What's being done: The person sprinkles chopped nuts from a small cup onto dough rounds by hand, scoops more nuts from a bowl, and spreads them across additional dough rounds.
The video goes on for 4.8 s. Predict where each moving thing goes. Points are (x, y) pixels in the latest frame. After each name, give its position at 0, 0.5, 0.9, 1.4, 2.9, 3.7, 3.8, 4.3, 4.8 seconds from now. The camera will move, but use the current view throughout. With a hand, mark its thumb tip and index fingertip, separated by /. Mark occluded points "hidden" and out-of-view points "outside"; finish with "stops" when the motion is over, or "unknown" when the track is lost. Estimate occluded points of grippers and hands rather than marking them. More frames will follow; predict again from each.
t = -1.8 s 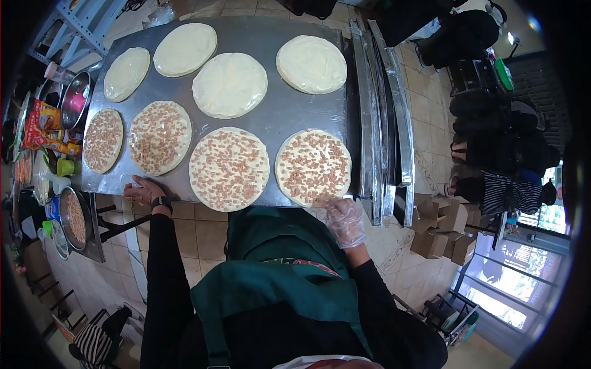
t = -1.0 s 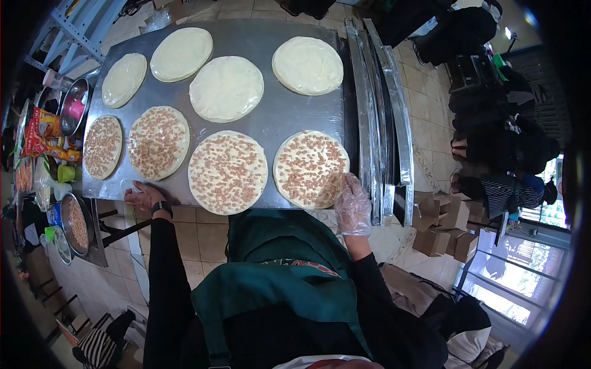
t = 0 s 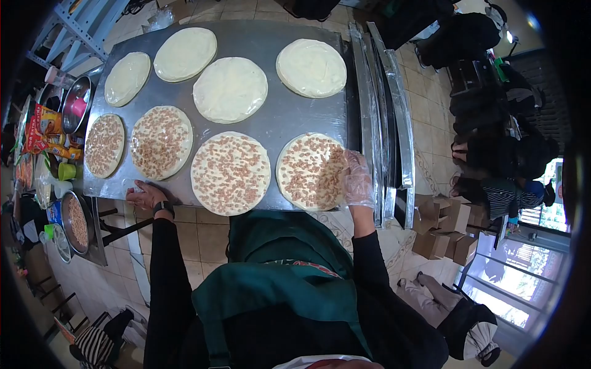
small clear plastic cup: (139, 191) (140, 191) (139, 191) (139, 191) (133, 191) (99, 292) (96, 293) (78, 263) (72, 240)
left hand: (135, 178)/(133, 190) (135, 179)/(132, 190) (135, 179)/(133, 191) (135, 179)/(133, 190) (137, 182)/(132, 191) (102, 288)/(99, 292) (98, 289)/(93, 293) (80, 260)/(74, 262) (77, 243)/(68, 240)
right hand: (348, 169)/(347, 150) (339, 168)/(336, 155) (329, 161)/(325, 146) (352, 200)/(349, 187) (342, 165)/(340, 157) (101, 243)/(95, 232) (91, 244)/(82, 230) (76, 234)/(68, 221) (67, 227)/(70, 220)

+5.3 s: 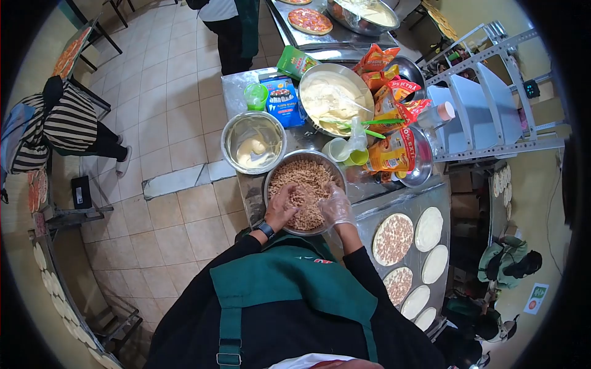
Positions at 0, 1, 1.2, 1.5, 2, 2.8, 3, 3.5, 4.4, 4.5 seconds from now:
small clear plastic cup: (300, 196) (300, 194) (302, 194) (301, 192) (302, 195) (305, 194) (306, 194) (308, 200) (421, 248) (430, 246)
left hand: (297, 208)/(294, 185) (300, 205)/(300, 183) (299, 206)/(300, 183) (298, 206)/(298, 180) (300, 208)/(306, 181) (309, 207)/(309, 182) (309, 209)/(310, 180) (309, 215)/(313, 181) (418, 258)/(429, 242) (427, 256)/(436, 242)
right hand: (319, 201)/(323, 186) (313, 199)/(311, 185) (317, 198)/(315, 183) (316, 198)/(323, 180) (298, 215)/(307, 186) (330, 199)/(333, 194) (330, 200)/(331, 189) (317, 214)/(312, 197) (430, 254)/(430, 248) (434, 250)/(435, 245)

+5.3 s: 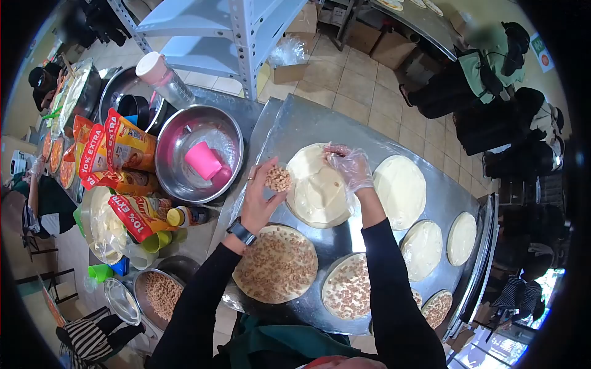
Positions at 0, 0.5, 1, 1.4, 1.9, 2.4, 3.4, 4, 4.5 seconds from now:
small clear plastic cup: (278, 179) (264, 185) (263, 183) (265, 185) (265, 186) (309, 188) (280, 188) (263, 186) (263, 186)
left hand: (284, 193)/(276, 160) (270, 197)/(258, 166) (271, 196)/(259, 165) (272, 197)/(260, 165) (273, 198)/(261, 165) (310, 203)/(313, 165) (287, 199)/(278, 164) (268, 196)/(258, 164) (268, 196)/(258, 165)
right hand: (327, 156)/(326, 151) (308, 197)/(303, 191) (317, 155)/(312, 147) (306, 192)/(299, 187) (326, 195)/(319, 185) (317, 192)/(314, 178) (320, 183)/(320, 175) (304, 193)/(303, 189) (324, 208)/(321, 202)

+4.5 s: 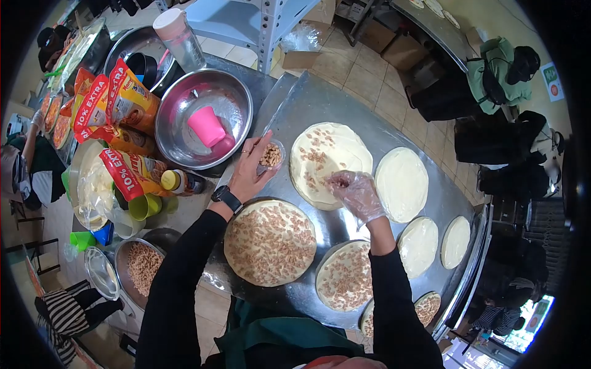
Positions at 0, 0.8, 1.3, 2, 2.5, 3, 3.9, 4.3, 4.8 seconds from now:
small clear plastic cup: (271, 155) (271, 155) (271, 155) (271, 155) (270, 155) (314, 166) (342, 171) (336, 163) (274, 162)
left hand: (274, 167)/(269, 132) (276, 167)/(269, 131) (275, 167)/(270, 133) (276, 166)/(270, 132) (275, 166)/(269, 132) (314, 179)/(320, 138) (333, 174)/(362, 152) (327, 174)/(341, 146) (276, 176)/(268, 155)
right hand: (332, 185)/(329, 180) (323, 191)/(318, 183) (343, 192)/(335, 183) (338, 207)/(332, 196) (348, 225)/(340, 209) (357, 180)/(353, 168) (343, 168)/(337, 160) (355, 161)/(351, 153) (347, 131)/(342, 127)

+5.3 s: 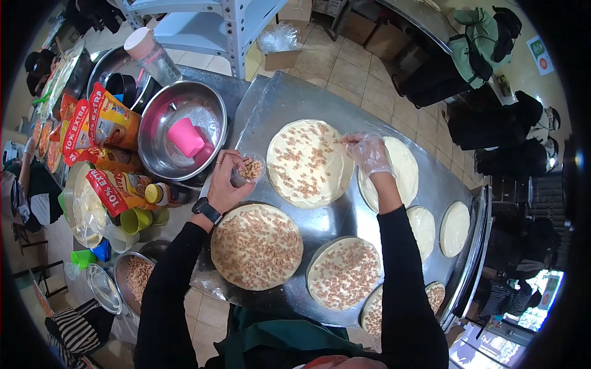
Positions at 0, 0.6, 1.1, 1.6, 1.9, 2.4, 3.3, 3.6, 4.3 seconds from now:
small clear plastic cup: (249, 168) (248, 167) (249, 167) (248, 167) (249, 167) (288, 177) (316, 181) (314, 177) (250, 160)
left hand: (251, 182)/(240, 166) (251, 180)/(241, 165) (250, 179)/(241, 163) (251, 180)/(242, 163) (252, 180)/(242, 161) (287, 189)/(283, 162) (314, 189)/(331, 166) (306, 190)/(316, 164) (252, 175)/(241, 164)
right hand: (347, 145)/(345, 140) (349, 146)/(346, 142) (345, 146)/(340, 141) (346, 180)/(339, 172) (342, 166)/(338, 155) (326, 174)/(322, 164) (321, 172)/(314, 165) (326, 170)/(323, 166) (345, 189)/(343, 183)

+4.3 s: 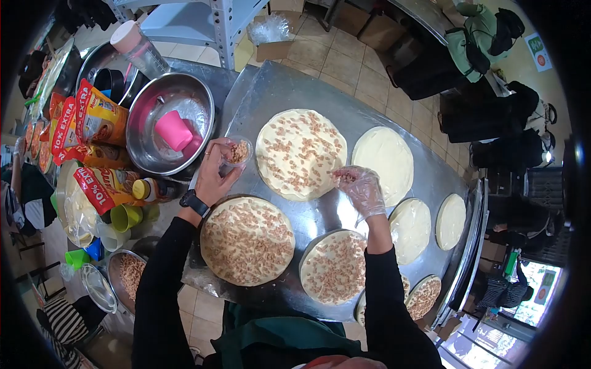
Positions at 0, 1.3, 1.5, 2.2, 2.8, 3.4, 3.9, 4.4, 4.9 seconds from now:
small clear plastic cup: (237, 152) (236, 151) (236, 152) (235, 152) (236, 153) (289, 163) (272, 155) (233, 154) (233, 156)
left hand: (240, 167)/(229, 156) (239, 166)/(230, 155) (239, 166)/(230, 155) (237, 166)/(230, 151) (237, 167)/(230, 151) (289, 177)/(294, 150) (284, 172)/(268, 146) (238, 168)/(229, 139) (239, 169)/(229, 146)
right hand: (337, 180)/(335, 174) (351, 155)/(348, 150) (341, 140)/(338, 133) (297, 118)/(290, 114) (315, 137)/(309, 129) (308, 154)/(299, 147) (309, 145)/(306, 137) (288, 158)/(288, 151) (304, 185)/(298, 177)

